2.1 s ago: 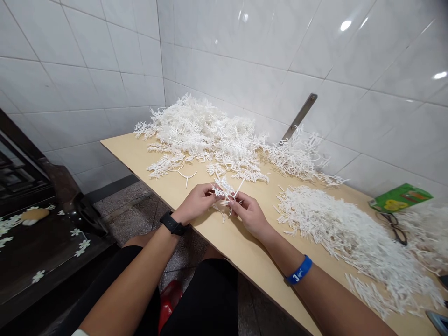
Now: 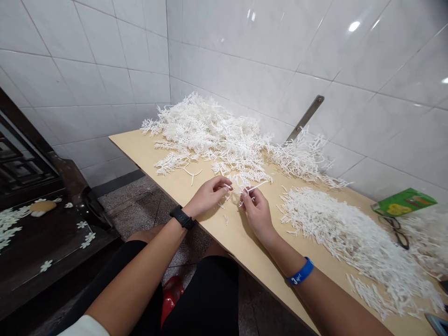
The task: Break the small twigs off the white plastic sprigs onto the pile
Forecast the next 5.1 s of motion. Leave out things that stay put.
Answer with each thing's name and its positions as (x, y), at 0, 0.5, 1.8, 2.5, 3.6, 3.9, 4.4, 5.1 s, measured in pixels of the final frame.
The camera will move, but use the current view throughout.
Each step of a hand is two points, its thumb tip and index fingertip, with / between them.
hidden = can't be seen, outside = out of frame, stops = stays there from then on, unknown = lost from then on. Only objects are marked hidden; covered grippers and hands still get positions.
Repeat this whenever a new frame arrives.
white plastic sprig: (242, 186) (231, 190) (251, 181) (240, 191) (232, 198) (233, 201) (233, 203) (238, 200)
left hand: (231, 188)/(232, 186) (225, 184)/(220, 187) (236, 201)/(227, 207) (235, 195)/(236, 186) (232, 190)/(229, 203) (231, 188)/(226, 202) (229, 188)/(226, 202) (225, 184)/(227, 194)
right hand: (242, 193)/(242, 199) (236, 198)/(236, 205) (259, 185)/(258, 192) (246, 191)/(243, 203) (235, 203)/(242, 216) (236, 205)/(244, 215) (237, 207)/(247, 217) (244, 200)/(249, 215)

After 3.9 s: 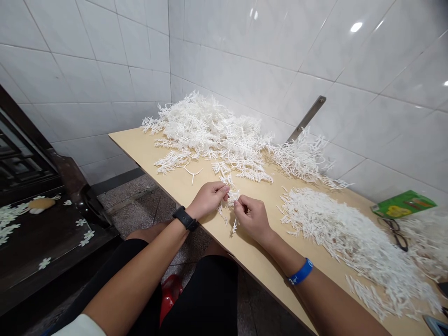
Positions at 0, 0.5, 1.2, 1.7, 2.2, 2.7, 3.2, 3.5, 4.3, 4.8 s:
white plastic sprig: (233, 201) (233, 203) (238, 200) (238, 197) (226, 200) (231, 201) (226, 215) (237, 206) (232, 214) (229, 216)
left hand: (231, 187)/(226, 201) (230, 188)/(226, 201) (226, 183)/(227, 194) (235, 188)/(238, 182) (225, 178)/(228, 191) (237, 187)/(239, 200) (228, 179)/(230, 189) (226, 190)/(236, 190) (238, 188)/(246, 194) (230, 183)/(236, 197)
right hand: (236, 204)/(244, 215) (237, 207)/(247, 217) (244, 200)/(249, 215) (246, 194)/(241, 204) (233, 205)/(241, 223) (228, 203)/(233, 216) (230, 209)/(236, 229) (241, 195)/(246, 215) (233, 201)/(237, 223) (231, 213)/(240, 234)

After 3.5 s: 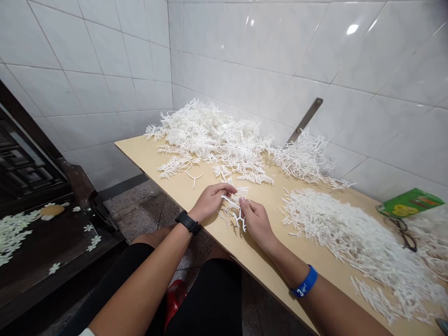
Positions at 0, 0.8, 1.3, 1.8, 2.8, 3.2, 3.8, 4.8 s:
white plastic sprig: (237, 208) (232, 215) (230, 218) (239, 210) (239, 210) (237, 214) (241, 203) hidden
left hand: (227, 192)/(236, 193) (237, 190)/(246, 196) (230, 186)/(237, 199) (233, 188)/(240, 195) (234, 194)/(241, 193) (241, 198)/(241, 208) (232, 188)/(231, 190) (213, 179)/(221, 182)
right hand: (241, 197)/(246, 216) (233, 203)/(238, 225) (231, 214)/(241, 235) (246, 198)/(249, 217) (247, 199)/(247, 218) (241, 201)/(244, 220) (238, 202)/(234, 211) (389, 106)/(387, 88)

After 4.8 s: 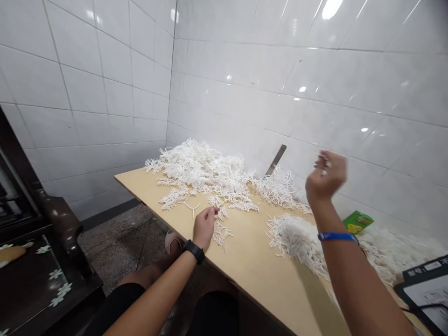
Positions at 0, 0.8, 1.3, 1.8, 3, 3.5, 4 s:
left hand: (213, 210)/(219, 212) (271, 242)/(257, 227) unknown
right hand: (318, 165)/(315, 154) (296, 224)/(292, 216) (305, 224)/(300, 215) (279, 219)/(278, 214) (278, 220)/(273, 222) (246, 213)/(246, 208) (244, 218)/(245, 214)

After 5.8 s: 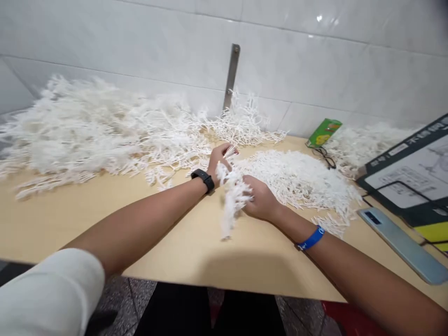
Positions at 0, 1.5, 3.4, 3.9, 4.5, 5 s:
white plastic sprig with forked stem: (232, 194) hidden (200, 249) stops

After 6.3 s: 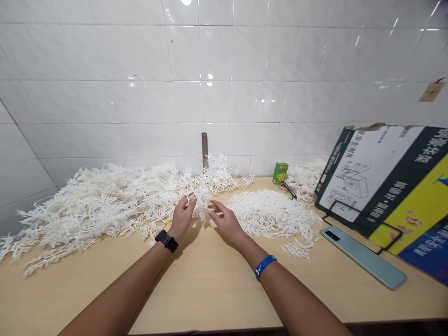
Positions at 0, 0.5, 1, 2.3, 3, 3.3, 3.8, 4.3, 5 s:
white plastic sprig with forked stem: (202, 205) (211, 209) (214, 212) (204, 207) stops
left hand: (197, 197)/(195, 207) (208, 205)/(209, 203) (210, 210)/(212, 208) (199, 206)/(199, 198) (200, 206)/(204, 206) (198, 203)/(202, 201) (194, 204)/(201, 201) (191, 203)/(195, 204) (199, 202)/(203, 206)
right hand: (209, 213)/(209, 200) (210, 211)/(210, 216) (208, 214)/(209, 221) (220, 208)/(217, 209) (217, 212)/(215, 209) (213, 215)/(211, 212) (212, 218)/(210, 213) (210, 218)/(211, 219) (217, 211)/(216, 218)

